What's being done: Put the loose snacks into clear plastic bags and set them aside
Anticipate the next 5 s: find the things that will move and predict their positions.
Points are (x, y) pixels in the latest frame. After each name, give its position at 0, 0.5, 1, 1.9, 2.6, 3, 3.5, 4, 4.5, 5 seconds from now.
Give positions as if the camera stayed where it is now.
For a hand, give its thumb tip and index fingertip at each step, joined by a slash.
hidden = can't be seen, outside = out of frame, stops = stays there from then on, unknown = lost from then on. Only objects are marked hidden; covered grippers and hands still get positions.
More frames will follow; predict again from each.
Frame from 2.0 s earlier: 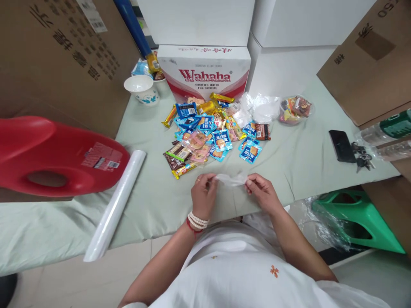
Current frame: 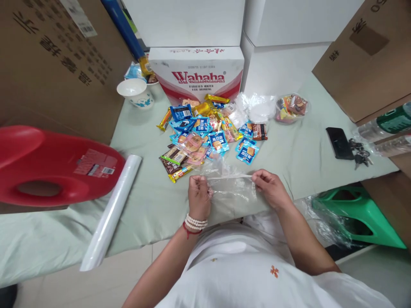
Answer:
clear plastic sheet: (230, 182) (236, 197) (233, 195) (229, 194) (232, 190) (231, 187) (216, 187) (239, 193) (233, 205) (233, 205)
left hand: (205, 175)/(203, 182) (214, 183)/(217, 181) (210, 189)/(214, 186) (202, 179)/(209, 175) (208, 187)/(212, 182) (212, 197)/(208, 179) (203, 203)/(205, 194) (222, 197)/(223, 180) (223, 197)/(222, 187) (222, 197)/(222, 181)
right hand: (251, 177)/(252, 181) (239, 186)/(237, 169) (250, 165)/(251, 164) (249, 171)/(248, 169) (257, 147)/(260, 145) (237, 160)/(239, 158) (233, 202)/(226, 194) (266, 188)/(257, 186) (193, 171)/(190, 167) (180, 160)/(191, 145)

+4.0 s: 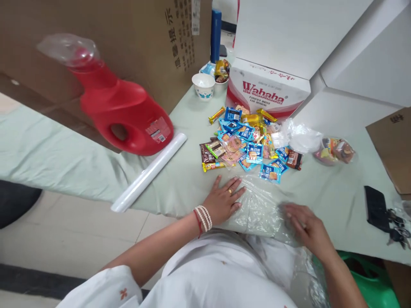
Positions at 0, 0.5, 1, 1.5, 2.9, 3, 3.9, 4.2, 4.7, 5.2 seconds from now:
clear plastic sheet: (258, 210) (250, 217) stops
green-edged cracker packet: (215, 149) (215, 149) (219, 150) (261, 197) (250, 204) stops
green-edged cracker packet: hidden hidden hidden hidden hidden hidden (244, 215) (282, 173) (248, 202) (256, 202)
left hand: (241, 205)/(246, 190) (241, 206)/(242, 196) (241, 205)/(245, 190) (238, 208)/(241, 193) (235, 209)/(239, 193) (235, 209)/(239, 192) (228, 205)/(233, 187) (229, 205)/(234, 187) (227, 204)/(232, 185) (215, 218)/(227, 206)
right hand: (288, 218)/(279, 211) (224, 170)/(222, 164) (219, 155)/(231, 147) (271, 207)/(269, 191) (218, 126)/(228, 115) (223, 128)/(228, 121) (258, 220)/(254, 206) (281, 186)/(281, 184) (249, 214)/(250, 195) (261, 231)/(261, 209)

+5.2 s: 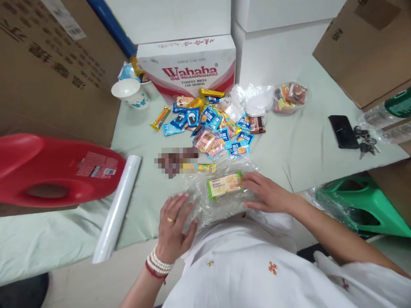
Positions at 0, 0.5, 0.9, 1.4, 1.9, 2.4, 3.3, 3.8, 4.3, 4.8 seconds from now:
clear plastic sheet: (222, 195) (226, 194) (225, 185) (216, 184) (219, 181) (221, 182) (219, 185) (226, 181) (231, 182) (217, 180)
green-edged cracker packet: (225, 190) (225, 190) (225, 190) (222, 187) (227, 186) (222, 182) (222, 186) (221, 182) (226, 184) (217, 180)
green-edged cracker packet: (225, 185) (226, 185) (226, 185) (220, 184) (225, 184) (220, 181) (220, 183) (220, 180) (225, 181) (215, 179)
left hand: (198, 216)/(200, 202) (197, 214)/(202, 214) (201, 186)/(200, 194) (189, 195)/(190, 188) (218, 196)/(224, 185) (215, 199)/(222, 192) (182, 198)/(182, 191) (226, 197)/(226, 186) (227, 198)/(230, 188) (215, 208)/(221, 191)
right hand: (243, 206)/(236, 188) (259, 195)/(257, 198) (248, 172)/(249, 176) (226, 181)/(219, 183) (217, 172)/(216, 164) (230, 191)/(220, 193) (227, 198)/(217, 193) (229, 195)/(224, 196) (248, 176)/(251, 177) (219, 190)/(209, 184)

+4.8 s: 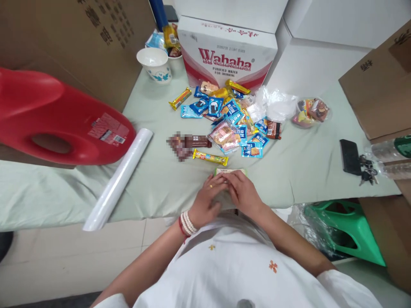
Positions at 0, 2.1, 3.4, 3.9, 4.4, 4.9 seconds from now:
clear plastic sheet: (230, 175) (308, 104) (319, 101) stops
green-edged cracker packet: (230, 175) (308, 105) (319, 103) stops
green-edged cracker packet: (230, 173) (308, 102) (319, 101) stops
clear plastic sheet: hidden hidden (263, 106) (246, 163) (236, 170) (237, 184)
left hand: (220, 201)/(229, 186) (200, 194)/(204, 187) (284, 261)/(284, 257) (236, 169)/(238, 170) (224, 163)/(218, 168) (235, 180)/(226, 184)
right hand: (229, 185)/(219, 177) (310, 91)/(313, 96) (264, 115)/(268, 118) (252, 159)/(252, 162) (253, 167)/(253, 169) (257, 162)/(253, 156)

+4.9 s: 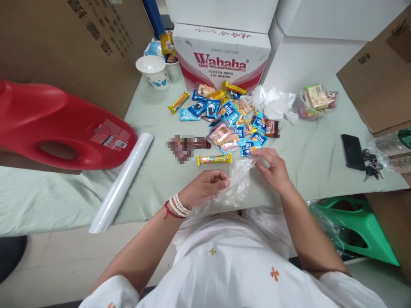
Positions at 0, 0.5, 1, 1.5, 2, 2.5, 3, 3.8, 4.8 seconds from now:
clear plastic sheet: (235, 183) (239, 172) (243, 175) (229, 176) (245, 181) (242, 184) (253, 181) (243, 190) (243, 190)
pink snack packets: (223, 136) (223, 136) (223, 136) (223, 136) (223, 136) (223, 136) (223, 136) (219, 141) (225, 144)
left hand: (233, 178)/(225, 183) (223, 163)/(225, 173) (223, 172)/(220, 181) (225, 185)/(216, 170) (227, 173)/(229, 181) (211, 178)/(217, 190) (226, 190)/(238, 177) (226, 189)/(230, 173) (226, 194)/(224, 178)
right hand: (255, 161)/(251, 155) (239, 181)/(240, 184) (274, 182)/(272, 179) (231, 175)/(225, 175) (270, 180)/(266, 179) (259, 158)/(258, 163) (267, 159)/(265, 163) (226, 142)/(211, 133) (222, 153)/(231, 144)

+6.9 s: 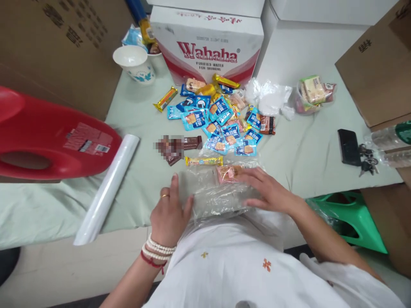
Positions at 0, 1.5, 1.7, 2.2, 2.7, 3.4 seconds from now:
clear plastic sheet: (220, 190) (220, 173) (222, 177) (225, 179) (220, 180) (232, 183)
left hand: (190, 194)/(176, 174) (226, 179)/(232, 168) (223, 178)/(227, 164) (223, 179)/(231, 171) (217, 187)/(225, 182) (204, 175)/(200, 178)
right hand: (241, 203)/(234, 178) (242, 151)/(242, 150) (226, 155)/(224, 146) (217, 153)/(218, 143) (235, 183)/(222, 178) (229, 187)/(216, 183)

